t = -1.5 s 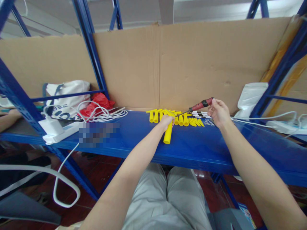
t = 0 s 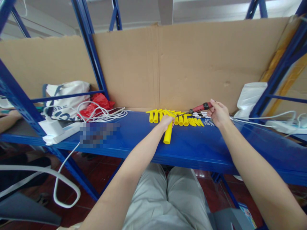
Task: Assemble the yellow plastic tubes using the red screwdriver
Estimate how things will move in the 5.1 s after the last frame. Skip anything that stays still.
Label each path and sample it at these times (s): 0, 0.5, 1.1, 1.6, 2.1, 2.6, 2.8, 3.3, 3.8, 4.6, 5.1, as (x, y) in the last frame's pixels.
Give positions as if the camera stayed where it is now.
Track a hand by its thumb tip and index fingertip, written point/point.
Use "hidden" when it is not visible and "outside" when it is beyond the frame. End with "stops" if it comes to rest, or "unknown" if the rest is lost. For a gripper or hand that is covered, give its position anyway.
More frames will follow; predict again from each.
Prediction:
red and black screwdriver: (199, 109) (199, 109) (199, 111) (200, 112) (195, 117) (180, 125) (179, 126) (182, 126) stops
yellow T-shaped plastic tube: (168, 131) (169, 131) (169, 131) (169, 131) (169, 131) (170, 131) (170, 131) (172, 127) (171, 128) (179, 121) (184, 120)
left hand: (175, 120)/(174, 118) (175, 120)/(174, 118) (175, 120)/(175, 119) (175, 120)/(175, 119) (174, 119)/(174, 118) (175, 119)/(175, 118) (175, 118)/(176, 118) (180, 119)/(179, 109) (177, 121)/(181, 112) (180, 124)/(188, 119) (181, 124)/(187, 119)
right hand: (208, 97)/(213, 104) (210, 97)/(216, 106) (208, 98)/(214, 107) (209, 101)/(212, 108) (204, 107)/(205, 112) (184, 124)/(192, 125) (183, 127)/(188, 126) (194, 119)/(193, 122) (210, 122)/(206, 123) (205, 125)/(205, 126) (193, 118)/(192, 119)

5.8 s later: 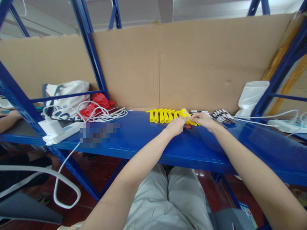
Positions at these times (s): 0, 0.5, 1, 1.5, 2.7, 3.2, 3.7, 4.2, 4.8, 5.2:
yellow T-shaped plastic tube: (183, 118) (183, 117) (181, 115) (181, 116) hidden (175, 124) (176, 124) (176, 124) (178, 128) (180, 129)
left hand: (183, 123)/(188, 118) (181, 122)/(187, 117) (178, 120)/(184, 113) (178, 123)/(187, 114) unknown
right hand: (190, 120)/(191, 121) (188, 119)/(189, 119) (188, 115)/(188, 116) (187, 115)/(190, 118) (210, 123)/(207, 123) (208, 123)/(205, 123) (206, 123)/(204, 125) (207, 124)/(205, 126) (193, 114)/(197, 114) (187, 115)/(193, 114)

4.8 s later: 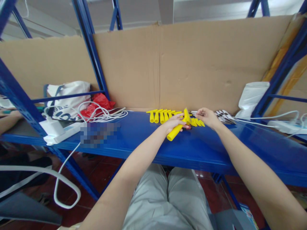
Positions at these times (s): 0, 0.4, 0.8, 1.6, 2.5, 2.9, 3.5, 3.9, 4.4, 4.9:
red and black screwdriver: (185, 127) (185, 127) (185, 127) (181, 126) (202, 113) (209, 106) (209, 106) (209, 106) (207, 106) (204, 105)
yellow T-shaped plastic tube: (178, 128) (180, 130) (180, 130) (174, 124) (173, 124) (175, 126) stops
left hand: (186, 124)/(186, 113) (188, 127)/(190, 115) (188, 127)/(191, 115) (179, 119)/(177, 110) (178, 118)/(176, 110) (180, 121)/(180, 112) (182, 122)/(183, 115) stops
right hand: (193, 115)/(197, 115) (188, 115)/(194, 114) (188, 116)/(194, 115) (185, 128)/(189, 129) (211, 96)/(213, 103) (227, 93)/(226, 102) (226, 94)/(224, 102) (227, 93)/(225, 102) (225, 92)/(225, 100) (221, 98)/(220, 100)

